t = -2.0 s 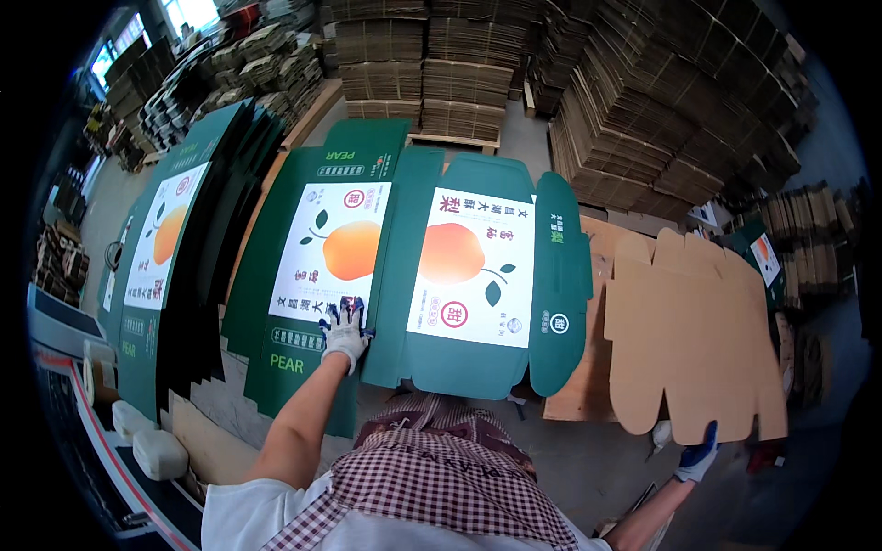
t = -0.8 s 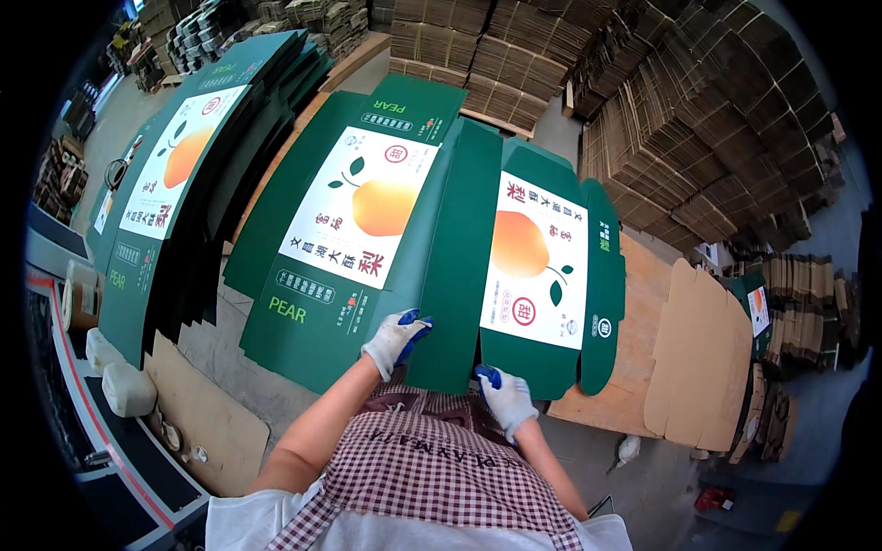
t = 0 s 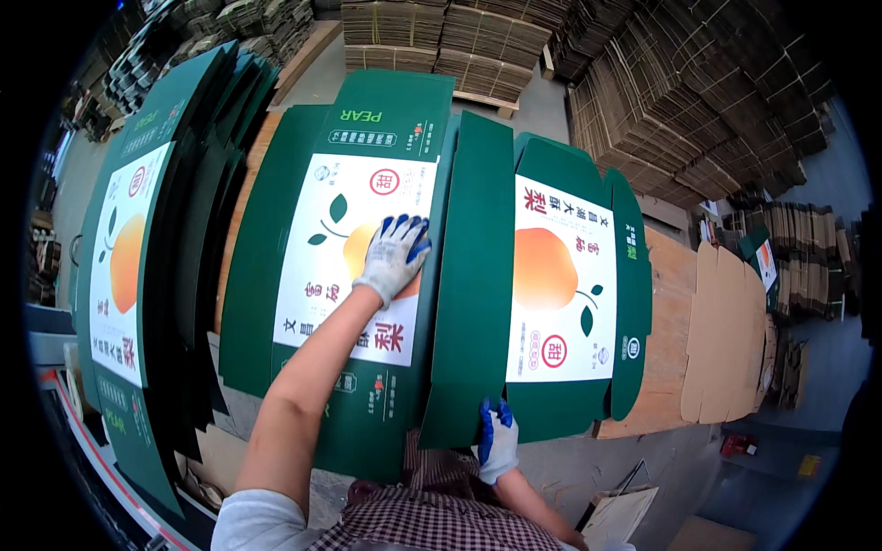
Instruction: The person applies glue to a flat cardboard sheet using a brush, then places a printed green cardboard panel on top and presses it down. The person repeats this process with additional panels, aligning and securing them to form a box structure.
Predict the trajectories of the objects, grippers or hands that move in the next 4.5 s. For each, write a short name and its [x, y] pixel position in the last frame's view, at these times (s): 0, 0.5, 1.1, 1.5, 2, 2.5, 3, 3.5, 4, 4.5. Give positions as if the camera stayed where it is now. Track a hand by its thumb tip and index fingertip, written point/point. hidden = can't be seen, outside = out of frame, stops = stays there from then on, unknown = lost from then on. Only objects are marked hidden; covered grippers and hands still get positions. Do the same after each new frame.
green printed cardboard panel with rounded flaps and brown back: [551, 275] [553, 289] [554, 291] [557, 293] [556, 293] [552, 286] [558, 284] stops
left hand: [425, 250]/[421, 223] [438, 214]/[436, 186] [444, 219]/[443, 193] [447, 224]/[444, 200] [447, 225]/[444, 199] [446, 219]/[451, 195] [450, 212]/[450, 191] [478, 218]/[483, 192] unknown
right hand: [485, 405]/[481, 399] [478, 431]/[478, 423] [478, 433]/[481, 427] [482, 435]/[485, 428] [480, 432]/[485, 425] [483, 421]/[483, 418] [489, 423]/[493, 415] [488, 415]/[492, 408] [485, 419]/[492, 412] [480, 418]/[492, 409]

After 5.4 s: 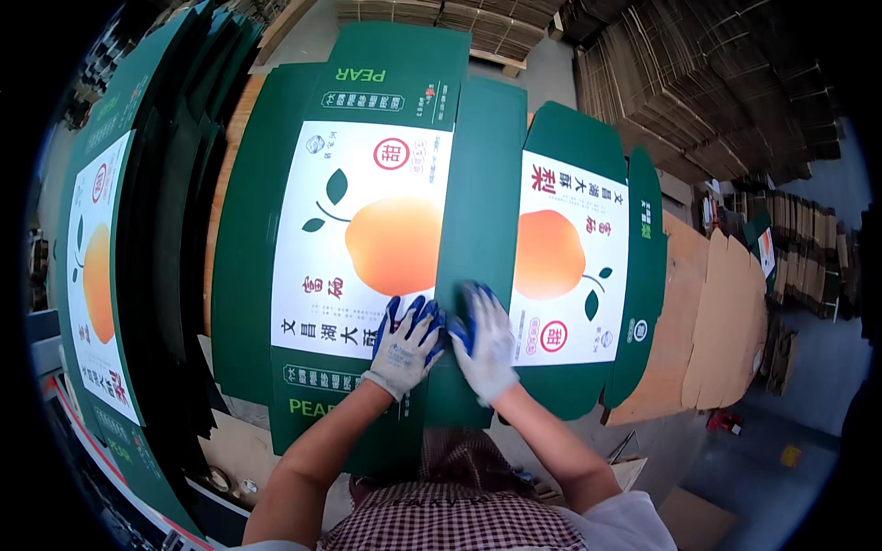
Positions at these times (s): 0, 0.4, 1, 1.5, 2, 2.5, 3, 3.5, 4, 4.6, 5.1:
green printed cardboard panel with PEAR lettering: [94, 280] [94, 280] [94, 280] [94, 280] [99, 279] [74, 297] [277, 302] [384, 249] [399, 239] [367, 234] [367, 234]
green printed cardboard panel with rounded flaps and brown back: [730, 322] [730, 322] [730, 322] [730, 322] [730, 322] [730, 322] [730, 322] [730, 322] [730, 322] [722, 325] [680, 346]
left hand: [439, 353]/[437, 324] [437, 364]/[437, 342] [427, 341]/[411, 310] [390, 328]/[365, 297] [170, 372]/[141, 357] [122, 394]/[99, 367] [400, 425]/[388, 403] [426, 378]/[402, 341] [425, 359]/[412, 314] [356, 328]/[348, 291] [360, 328]/[345, 294]
right hand: [452, 332]/[469, 295] [418, 157]/[434, 124] [400, 254]/[407, 210] [398, 319]/[396, 280] [405, 298]/[402, 266] [397, 279]/[396, 256] [375, 324]/[370, 297] [443, 276]/[450, 255] [469, 299]/[474, 281] [659, 360]/[665, 363] [639, 401]/[643, 407]

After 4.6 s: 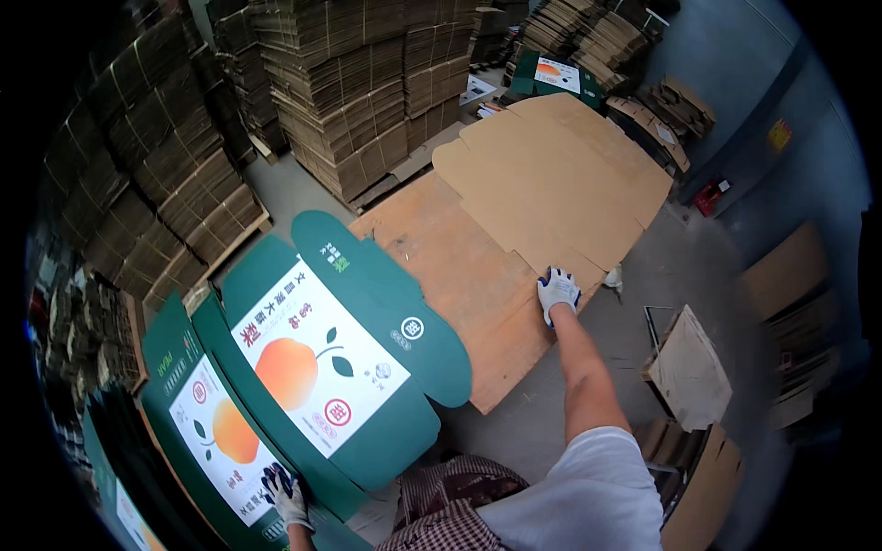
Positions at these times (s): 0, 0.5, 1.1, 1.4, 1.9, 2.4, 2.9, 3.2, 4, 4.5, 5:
green printed cardboard panel with rounded flaps and brown back: [554, 183] [533, 252] [530, 226] [519, 152] [301, 377] [305, 372] [287, 382] [303, 364] [312, 355] [313, 351] [322, 346]
left hand: [296, 488]/[273, 472] [298, 486]/[274, 474] [312, 471]/[284, 457] [296, 453]/[281, 447] [287, 464]/[303, 446] [352, 471]/[342, 459] [355, 494]/[345, 481] [274, 431]/[257, 416] [254, 393]/[238, 376] stops
right hand: [538, 280]/[550, 272] [561, 328]/[577, 323] [631, 278]/[631, 262] [603, 258]/[604, 229] [471, 392]/[441, 384] [407, 437]/[407, 427] [398, 460]/[395, 452] [402, 469]/[398, 458] [411, 482]/[412, 462] [411, 477]/[412, 461] [422, 476]/[422, 457]

